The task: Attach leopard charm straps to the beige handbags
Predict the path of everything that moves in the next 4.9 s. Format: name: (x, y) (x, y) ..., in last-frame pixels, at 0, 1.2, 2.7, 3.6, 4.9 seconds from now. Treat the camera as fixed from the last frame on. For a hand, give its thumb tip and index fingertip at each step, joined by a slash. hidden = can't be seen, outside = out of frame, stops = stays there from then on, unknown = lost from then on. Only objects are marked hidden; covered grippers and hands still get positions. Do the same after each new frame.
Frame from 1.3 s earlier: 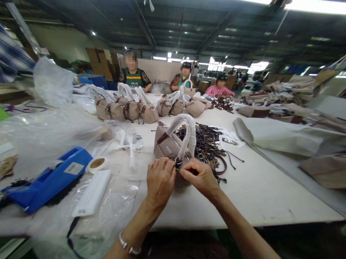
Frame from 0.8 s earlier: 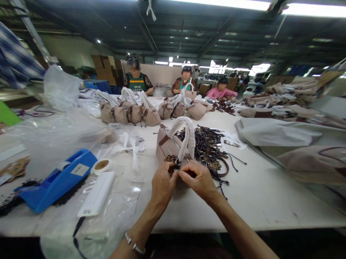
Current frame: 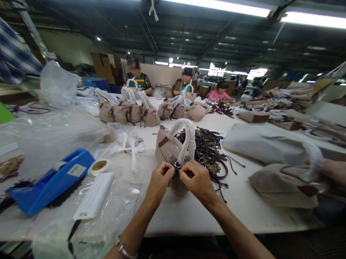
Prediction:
leopard charm with black cord: (175, 171) (173, 172) (174, 175) (170, 176) (167, 175)
left hand: (175, 167)/(172, 171) (177, 162)/(172, 164) (170, 168)/(169, 163) (174, 166)/(174, 167) (172, 164)/(171, 166)
right hand: (184, 171)/(184, 177) (180, 168)/(179, 172) (179, 171)/(177, 172) (182, 171)/(180, 175) (178, 170)/(175, 173)

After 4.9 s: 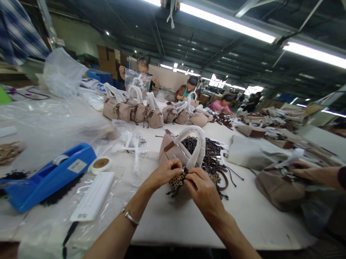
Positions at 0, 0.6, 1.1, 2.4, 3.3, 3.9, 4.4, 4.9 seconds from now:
leopard charm with black cord: (176, 181) (182, 180) (184, 176) (183, 179) (184, 185) (184, 181) (185, 180) (187, 184)
left hand: (183, 170)/(181, 172) (174, 157)/(172, 164) (177, 158)/(174, 163) (180, 168)/(183, 168) (187, 175)/(183, 174) (182, 172)/(182, 175) (184, 164)/(179, 169) (188, 171)/(184, 173)
right hand: (188, 178)/(184, 180) (198, 172)/(196, 172) (200, 177)/(200, 181) (198, 173)/(203, 178) (190, 178)/(188, 179) (191, 172)/(192, 173) stops

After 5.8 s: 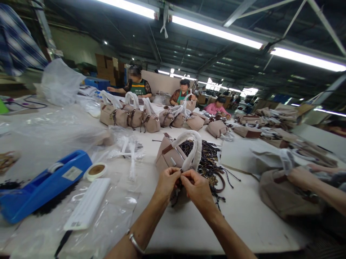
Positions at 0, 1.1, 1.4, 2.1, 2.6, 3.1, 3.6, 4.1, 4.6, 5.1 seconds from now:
beige handbag with wrapped handles: (174, 160) (171, 161) (172, 160) (169, 162) (168, 163) (171, 167) stops
leopard charm with black cord: (178, 189) (180, 187) (181, 187) (180, 189) (181, 190) (182, 191) (182, 191) (182, 194) (179, 196) (178, 196)
left hand: (183, 171)/(178, 172) (182, 174)/(183, 177) (178, 168)/(179, 172) (181, 166)/(182, 170) (183, 168)/(187, 171) (190, 182)/(193, 187) (186, 173)/(185, 174) (183, 172)/(183, 176) stops
right hand: (182, 175)/(182, 180) (189, 171)/(188, 171) (187, 171)/(185, 172) (188, 170)/(185, 170) (196, 166)/(194, 168) (199, 172)/(197, 173) (194, 173)/(192, 171) (187, 176)/(189, 177) (187, 175)/(188, 180) (187, 176)/(188, 181)

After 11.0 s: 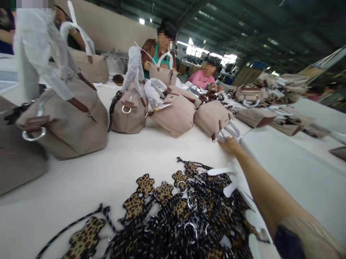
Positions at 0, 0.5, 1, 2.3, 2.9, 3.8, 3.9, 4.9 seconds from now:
right hand: (219, 141)/(223, 140) (234, 141)/(234, 142) unknown

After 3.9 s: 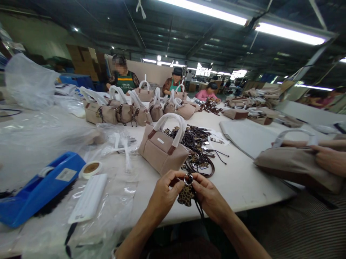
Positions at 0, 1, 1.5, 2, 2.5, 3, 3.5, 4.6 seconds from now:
leopard charm with black cord: (186, 194) hidden hidden (180, 197) (179, 189) (178, 191) (179, 193) (186, 171)

